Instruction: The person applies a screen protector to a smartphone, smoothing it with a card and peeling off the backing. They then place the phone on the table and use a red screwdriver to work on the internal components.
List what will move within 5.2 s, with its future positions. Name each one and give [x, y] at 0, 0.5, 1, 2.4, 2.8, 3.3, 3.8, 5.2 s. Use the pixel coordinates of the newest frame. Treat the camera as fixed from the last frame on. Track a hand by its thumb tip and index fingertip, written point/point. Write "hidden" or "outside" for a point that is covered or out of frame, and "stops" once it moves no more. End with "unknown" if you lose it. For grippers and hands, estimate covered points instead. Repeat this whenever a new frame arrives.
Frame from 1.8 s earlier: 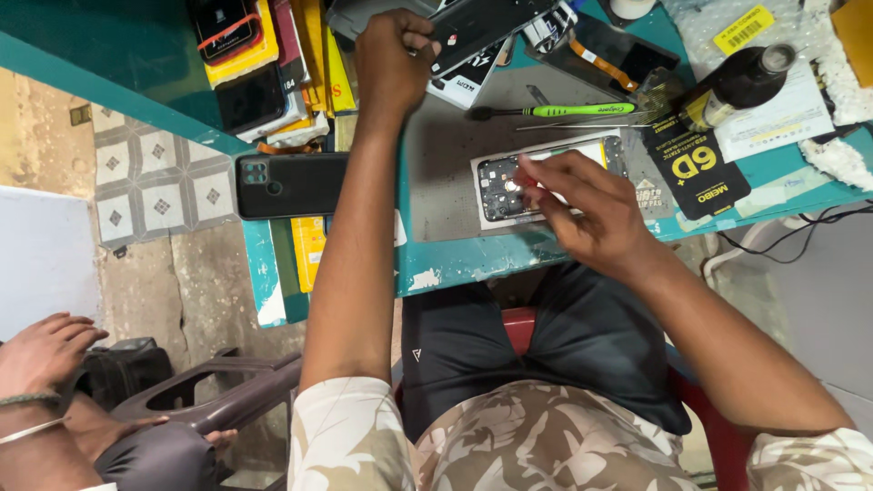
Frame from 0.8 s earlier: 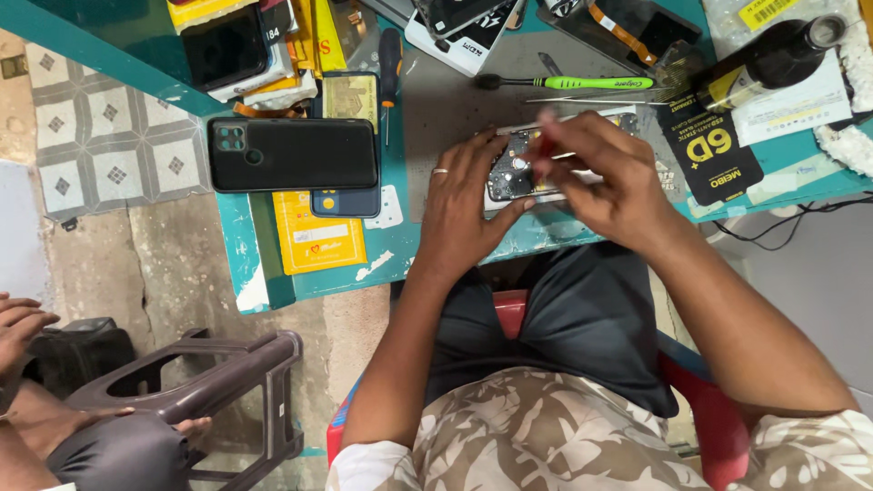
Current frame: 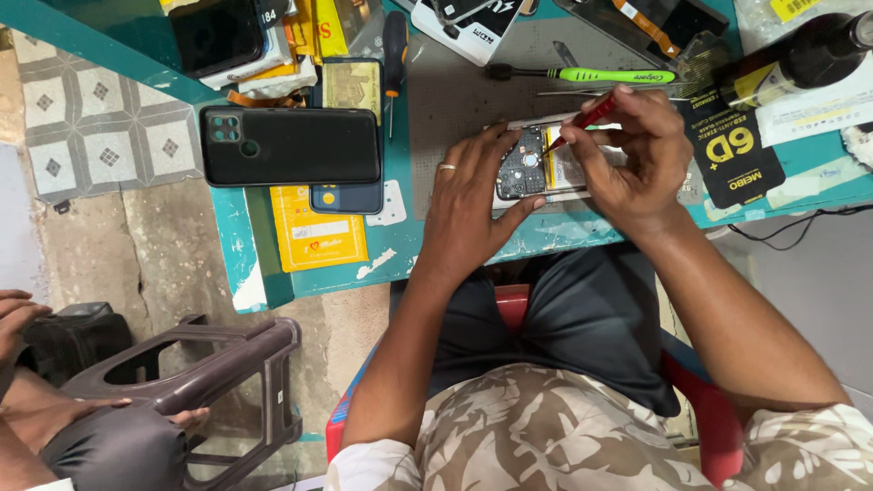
red screwdriver: [584, 120] [579, 128] [541, 133] [555, 114] [565, 108] [566, 125] [629, 64] [587, 95]
left hand: [543, 202]/[512, 132] [543, 201]/[511, 131] [541, 200]/[508, 134] [462, 32]/[460, 24] outside outside [538, 150]/[537, 128] outside
right hand: [570, 133]/[617, 90] [565, 136]/[609, 97] [538, 158]/[548, 131] [552, 129]/[561, 93] [561, 126]/[557, 85] [564, 120]/[566, 71] [636, 64]/[677, 17] [583, 91]/[613, 63]

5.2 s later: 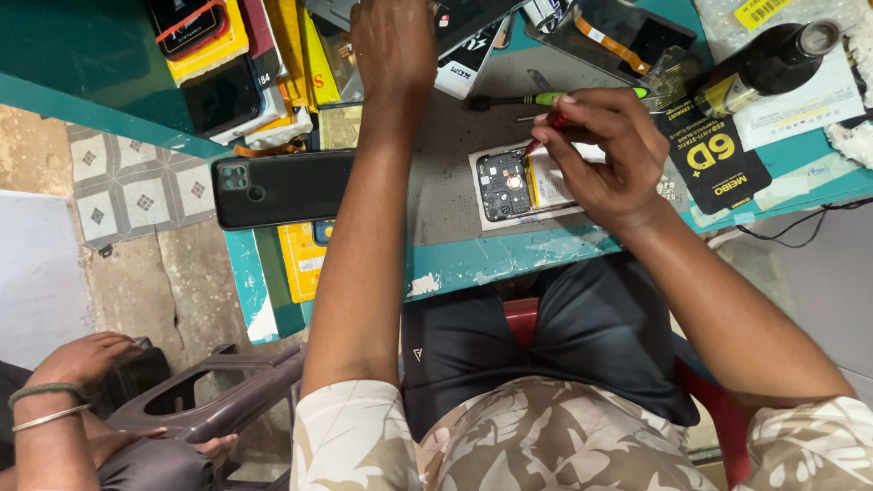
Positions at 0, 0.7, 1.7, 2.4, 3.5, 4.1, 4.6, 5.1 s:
red screwdriver: [544, 131] [514, 133] [528, 131] [517, 134] [524, 120] [556, 110] [564, 101] [583, 101]
left hand: [416, 4]/[423, 8] [490, 188]/[452, 142] [525, 219]/[508, 166] [533, 201]/[486, 143] [533, 201]/[504, 154] [530, 198]/[501, 151] [502, 142]/[500, 131] [465, 77]/[450, 38]
right hand: [542, 127]/[562, 102] [519, 146]/[514, 123] [527, 136]/[530, 109] [512, 138]/[512, 120] [520, 121]/[510, 79] [557, 111]/[584, 63] [569, 102]/[605, 57] [581, 102]/[624, 56]

